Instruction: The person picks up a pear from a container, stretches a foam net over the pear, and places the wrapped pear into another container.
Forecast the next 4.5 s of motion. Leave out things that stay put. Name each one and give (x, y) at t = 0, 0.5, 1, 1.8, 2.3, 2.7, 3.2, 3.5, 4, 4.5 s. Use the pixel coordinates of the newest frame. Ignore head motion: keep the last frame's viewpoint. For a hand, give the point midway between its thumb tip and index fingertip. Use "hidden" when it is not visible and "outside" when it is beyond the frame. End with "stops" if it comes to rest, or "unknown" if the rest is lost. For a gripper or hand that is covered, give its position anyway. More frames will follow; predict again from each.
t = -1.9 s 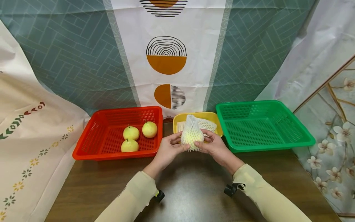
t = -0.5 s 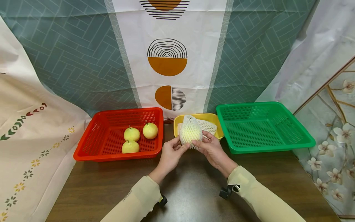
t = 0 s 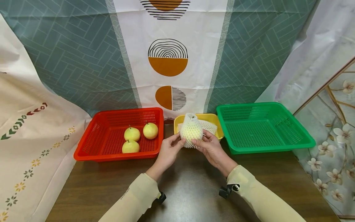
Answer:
yellow pear in white foam net: (191, 131) (186, 129) (188, 128) (190, 128) (196, 128) (205, 124) (220, 113) (231, 104) (237, 106) (233, 113)
left hand: (182, 135) (181, 130) (180, 130) (181, 131) (189, 131) (197, 127) (208, 127) (222, 135) (228, 137) (228, 137)
right hand: (193, 134) (195, 128) (195, 129) (191, 129) (194, 131) (203, 126) (218, 113) (229, 105) (237, 106) (234, 113)

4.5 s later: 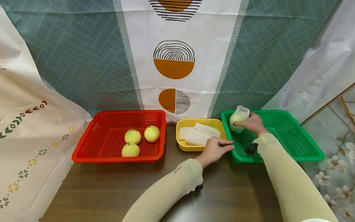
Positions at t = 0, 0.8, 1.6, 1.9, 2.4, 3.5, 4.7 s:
yellow pear in white foam net: (239, 120) (236, 126) stops
left hand: (233, 144) (233, 144) (233, 144) (233, 144) (223, 134) (195, 144) (122, 136)
right hand: (239, 120) (236, 125) (232, 127) (236, 121) (236, 109) (198, 138) (166, 129)

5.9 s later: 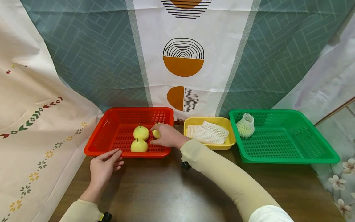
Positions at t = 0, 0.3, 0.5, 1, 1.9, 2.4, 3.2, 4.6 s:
yellow pear: (159, 131) (159, 131) (159, 131) (159, 131) (158, 135) (156, 141) (154, 134) (202, 138)
right hand: (149, 137) (145, 143) (145, 147) (141, 136) (152, 131) (152, 143) (149, 136) (197, 137)

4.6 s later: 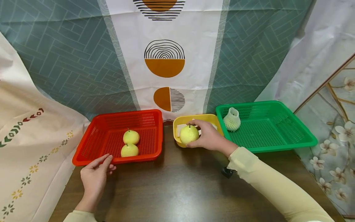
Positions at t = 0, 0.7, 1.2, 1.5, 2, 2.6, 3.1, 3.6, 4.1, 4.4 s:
yellow pear: (189, 135) (189, 136) (189, 140) (188, 143) (188, 147) (190, 153) (194, 160) (196, 163) stops
left hand: (109, 155) (135, 135) (164, 137) (174, 141) (182, 146) (188, 155) (192, 162) (194, 166) stops
right hand: (185, 136) (185, 136) (185, 140) (183, 144) (183, 149) (188, 154) (193, 161) (194, 164) stops

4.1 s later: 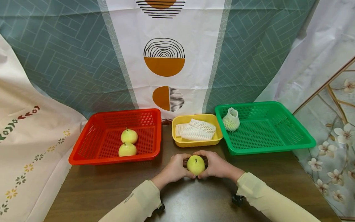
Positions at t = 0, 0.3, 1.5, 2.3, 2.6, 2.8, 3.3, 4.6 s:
white foam net sleeve: (196, 133) (196, 133) (196, 133) (195, 133) (194, 133) (194, 133) (194, 133) (194, 126)
left hand: (193, 167) (194, 167) (183, 142) (180, 141) stops
right hand: (194, 165) (194, 165) (198, 141) (198, 135) (197, 134) (198, 134) (198, 134) (199, 129)

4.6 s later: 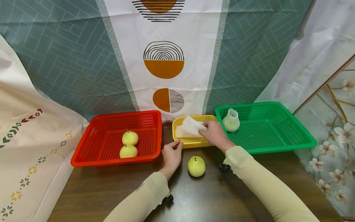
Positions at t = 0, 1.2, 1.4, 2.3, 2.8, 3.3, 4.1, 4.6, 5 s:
white foam net sleeve: (194, 127) (176, 127) (178, 129) (184, 135) (183, 138) (182, 148) (196, 144) (196, 143) (199, 155)
left hand: (180, 141) (186, 135) (183, 131) (181, 132) (182, 133) (180, 134) (185, 136) (184, 139) (189, 151)
right hand: (199, 130) (183, 134) (186, 133) (188, 131) (187, 132) (188, 134) (193, 132) (195, 140) (201, 154)

